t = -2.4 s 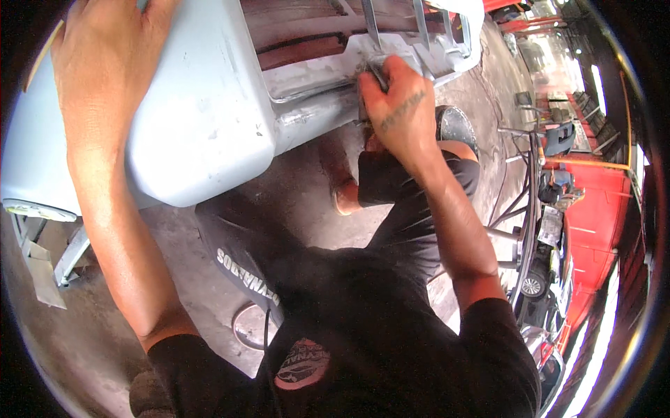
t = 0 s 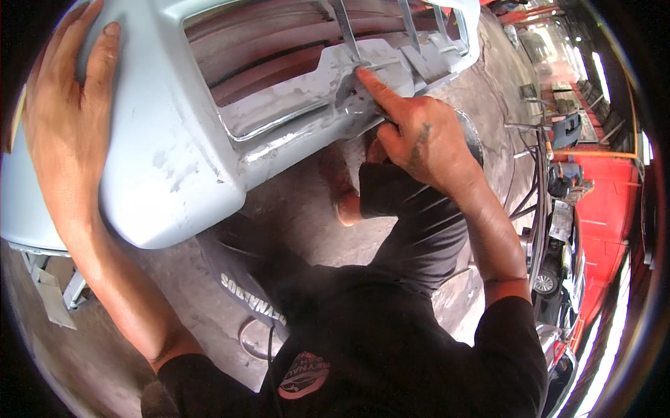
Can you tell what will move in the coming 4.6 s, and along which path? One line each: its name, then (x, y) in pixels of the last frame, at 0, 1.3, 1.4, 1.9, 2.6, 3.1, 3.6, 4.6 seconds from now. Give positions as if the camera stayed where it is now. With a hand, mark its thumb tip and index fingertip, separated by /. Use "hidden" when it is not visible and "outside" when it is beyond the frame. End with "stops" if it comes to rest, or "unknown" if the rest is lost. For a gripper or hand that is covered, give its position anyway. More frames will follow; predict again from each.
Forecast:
dark folded sandpaper pad: (389, 121) (398, 111) (404, 136) hidden hidden hidden hidden (430, 52)
right hand: (390, 131)/(365, 71) (403, 122)/(403, 84) (410, 147)/(407, 103) (411, 157)/(407, 154) (385, 175)/(381, 173) (390, 165)/(386, 163) (407, 148)/(405, 142) (426, 49)/(439, 43)

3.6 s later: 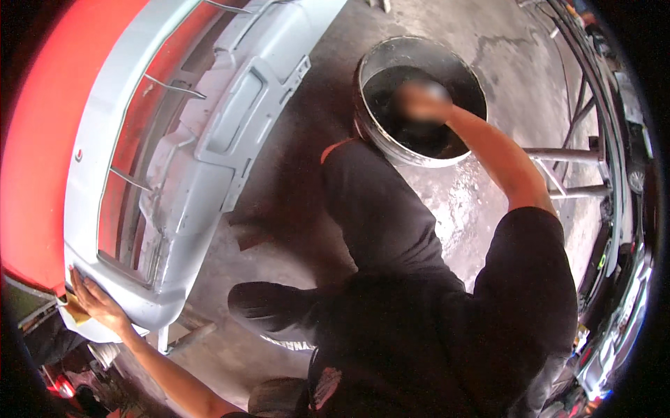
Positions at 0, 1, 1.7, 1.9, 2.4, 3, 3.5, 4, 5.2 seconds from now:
dark folded sandpaper pad: hidden (275, 32) outside outside (243, 58) (272, 26) (173, 282) (180, 202) (178, 239)
purple rag: hidden hidden outside outside (288, 13) (249, 28) (161, 206) (152, 197) (146, 217)
right hand: (404, 108)/(401, 100) (269, 33)/(271, 14) outside outside (247, 58)/(222, 62) (279, 30)/(252, 26) (166, 278)/(163, 272) (178, 190)/(153, 196) (173, 229)/(160, 229)

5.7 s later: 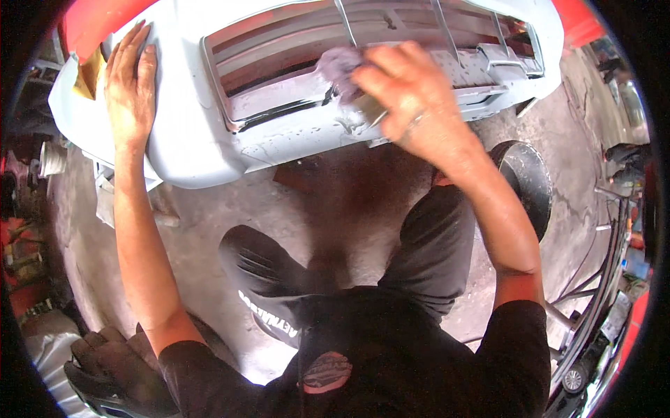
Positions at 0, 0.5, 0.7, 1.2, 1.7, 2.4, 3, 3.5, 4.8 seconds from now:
dark folded sandpaper pad: (368, 109) (467, 73) (471, 67) (383, 101) (378, 104) (366, 105) (369, 115) (362, 132) (309, 146)
purple rag: (339, 67) (445, 73) (450, 79) (459, 70) stops
right hand: (382, 95)/(364, 79) (466, 73)/(460, 50) (479, 65)/(461, 29) (395, 103)/(365, 79) (399, 107)/(360, 74) (378, 105)/(346, 79) (374, 112)/(343, 86) (369, 121)/(340, 99) (287, 160)/(281, 133)

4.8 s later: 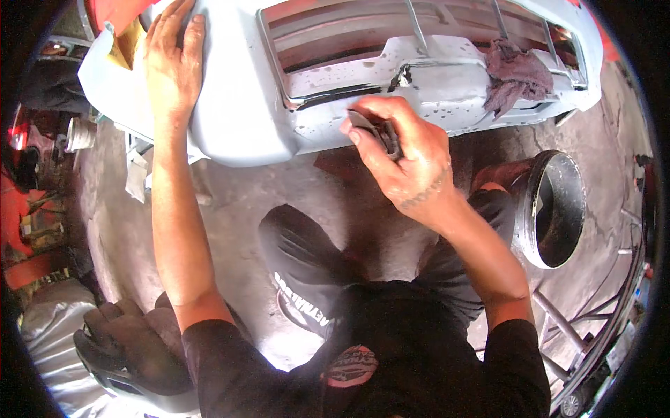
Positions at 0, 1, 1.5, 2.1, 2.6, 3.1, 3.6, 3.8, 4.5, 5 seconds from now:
dark folded sandpaper pad: (377, 132) (287, 112) (271, 128) (272, 114) (282, 118) (280, 115) (272, 111) (266, 111) (253, 81) (230, 23)
left hand: (204, 15)/outside (293, 138)/(292, 93) (267, 114)/(277, 96) (268, 90)/(275, 93) (286, 94)/(280, 99) (283, 97)/(276, 100) (276, 91)/(261, 108) (270, 98)/(257, 117) (263, 76)/(251, 83) (245, 20)/(225, 29)
right hand: (351, 143)/(348, 114) (311, 160)/(302, 122) (292, 130)/(302, 114) (397, 74)/(378, 46) (372, 62)/(356, 38) (370, 62)/(362, 42) (367, 67)/(360, 45) (387, 61)/(385, 47) (363, 65)/(359, 50) (358, 71)/(354, 51)

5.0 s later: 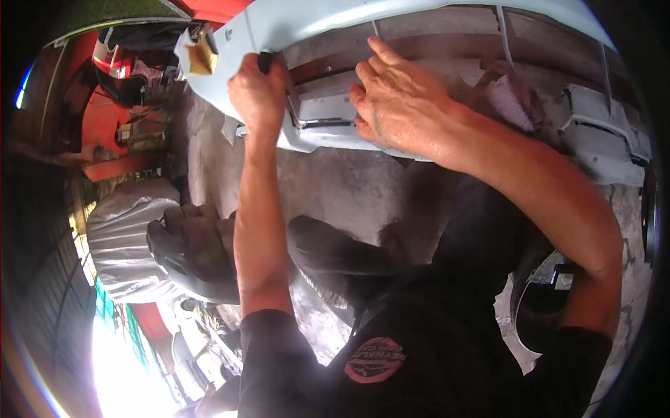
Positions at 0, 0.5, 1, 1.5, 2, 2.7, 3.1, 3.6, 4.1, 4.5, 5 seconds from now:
dark folded sandpaper pad: (266, 63) (285, 88) (270, 63) (267, 55) (267, 59) (272, 140) (285, 141) (317, 217) (192, 258) (292, 229) (332, 167)
left hand: (277, 60)/(265, 66) (292, 89)/(279, 89) (282, 65)/(264, 68) (278, 55)/(263, 59) (279, 63)/(265, 65) (272, 128)/(269, 131) (281, 136)/(278, 137) (306, 267)/(312, 231) (169, 254)/(185, 250) (275, 72)/(282, 32) (298, 41)/(303, 1)
right hand: (361, 116)/(368, 91) (359, 117)/(372, 93) (361, 114)/(370, 94) (363, 116)/(371, 95) (361, 118)/(369, 98) (364, 117)/(368, 96) (392, 116)/(365, 86) (299, 220)/(320, 203) (182, 267)/(203, 258) (293, 205)/(295, 210) (321, 152)/(330, 165)

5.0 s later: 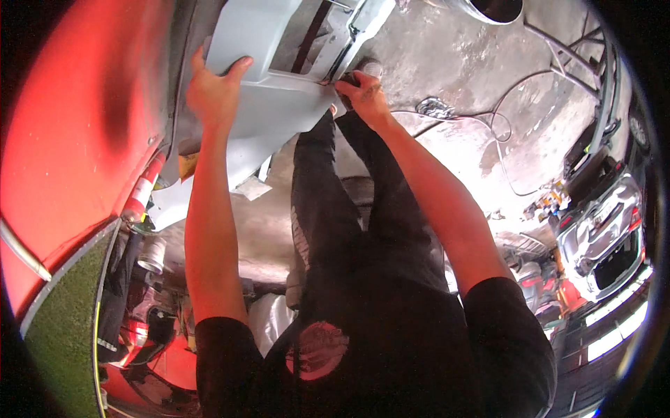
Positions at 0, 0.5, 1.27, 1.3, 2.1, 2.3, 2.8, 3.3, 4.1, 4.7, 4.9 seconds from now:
dark folded sandpaper pad: (349, 84) (350, 79) (350, 80) (348, 80) (350, 81) (350, 95) (351, 100) (347, 81) stops
left hand: (250, 61)/(200, 52) (260, 58)/(208, 48) (265, 60)/(219, 50) (266, 59)/(220, 51) (265, 60)/(219, 47) (264, 60)/(219, 50) stops

